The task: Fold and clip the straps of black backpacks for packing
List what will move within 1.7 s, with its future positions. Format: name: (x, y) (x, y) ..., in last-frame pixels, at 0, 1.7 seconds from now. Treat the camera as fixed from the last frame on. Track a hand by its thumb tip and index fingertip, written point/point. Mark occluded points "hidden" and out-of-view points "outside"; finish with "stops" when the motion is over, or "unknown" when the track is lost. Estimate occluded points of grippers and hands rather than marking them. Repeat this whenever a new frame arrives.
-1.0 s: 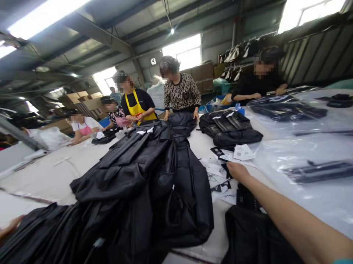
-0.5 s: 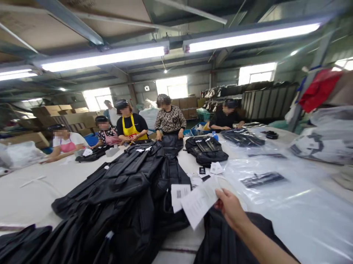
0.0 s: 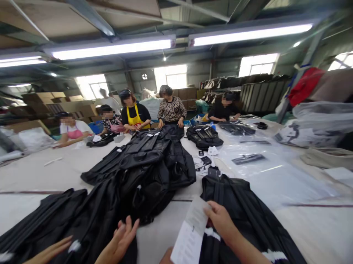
right hand: (203, 210)/(203, 213) (207, 172)/(205, 172)

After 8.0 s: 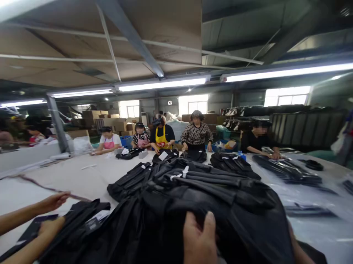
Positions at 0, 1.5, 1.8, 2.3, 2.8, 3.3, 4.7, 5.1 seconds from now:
black backpack with white-wrapped strap buckles: (221, 209) hidden outside outside outside outside stops
black hang tag with white label: hidden hidden hidden hidden hidden hidden (234, 205) (257, 206)

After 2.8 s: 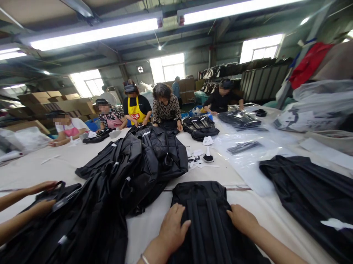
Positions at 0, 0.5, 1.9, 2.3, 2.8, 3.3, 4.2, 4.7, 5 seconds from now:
black backpack with white-wrapped strap buckles: (207, 231) (204, 223) stops
black hang tag with white label: hidden hidden (192, 157) (201, 153) (203, 187) (205, 213) (210, 232) (209, 227) (214, 224)
left hand: (186, 221)/(184, 209) (191, 197)/(187, 187) (190, 201)/(188, 190) (187, 197)/(187, 189) (198, 189)/(197, 183) (202, 196)/(202, 203) (188, 189)/(193, 192) (197, 217)/(196, 219) (195, 208)/(197, 213)
right hand: (226, 207)/(228, 209) (209, 189)/(209, 185) (190, 152)/(192, 153) (202, 154)/(203, 157) (208, 196)/(205, 200) (218, 206)/(212, 202) (209, 222)/(204, 202) (212, 212)/(208, 208) (201, 208)/(193, 201)

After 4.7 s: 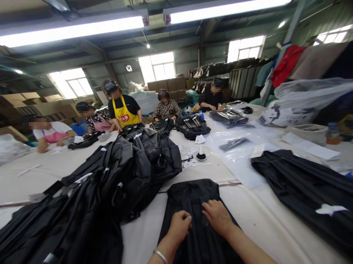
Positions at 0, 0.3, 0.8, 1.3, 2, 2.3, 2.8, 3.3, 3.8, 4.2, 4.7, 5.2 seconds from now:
black hang tag with white label: (204, 226) (209, 223) (203, 220) (199, 215) (186, 208) (187, 209) (190, 217) (191, 210) (203, 210) (199, 206) (194, 200) (187, 180)
left hand: (193, 217)/(192, 220) (190, 208)/(192, 213) (191, 185)/(191, 181) (194, 187)/(194, 189) (191, 182)/(189, 185) (191, 183)/(190, 186) (189, 190)/(188, 194) (185, 189)/(185, 193) (185, 188)/(185, 193) (200, 217)/(201, 209) (196, 197)/(197, 200) (187, 176)/(187, 178)
right hand: (206, 211)/(203, 207) (196, 208)/(188, 202) (195, 192)/(195, 197) (196, 192)/(196, 195) (197, 214)/(195, 201) (194, 206)/(189, 195) (190, 209)/(190, 203) (192, 207)/(189, 206) (204, 201)/(204, 206) (201, 196)/(200, 200) (198, 206)/(194, 204) (207, 197)/(206, 194)

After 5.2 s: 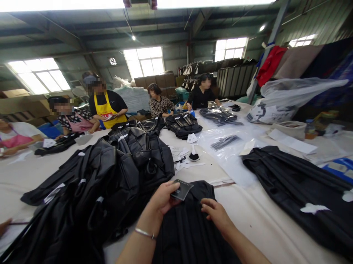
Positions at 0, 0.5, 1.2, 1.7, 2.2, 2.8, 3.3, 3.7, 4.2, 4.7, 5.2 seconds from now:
black backpack with white-wrapped strap buckles: (193, 232) (193, 232) outside (203, 261) outside outside outside outside outside outside outside
black hang tag with white label: (181, 190) (185, 175) stops
left hand: (181, 185)/(181, 187) (182, 196)/(179, 187) (169, 200)/(164, 200) (166, 187)/(164, 191) outside outside outside outside outside outside outside
right hand: (204, 206)/(202, 201) (202, 201)/(200, 193) (207, 188)/(211, 190) (206, 178)/(211, 181) (227, 248)/(222, 225) outside outside outside outside outside outside

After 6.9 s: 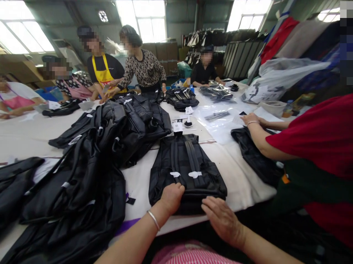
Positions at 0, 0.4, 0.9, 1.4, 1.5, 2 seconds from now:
right hand: (211, 216)/(200, 208) (192, 219)/(180, 202) (181, 219)/(170, 206) (179, 216)/(168, 204) (177, 220)/(167, 206) (208, 212)/(198, 200)

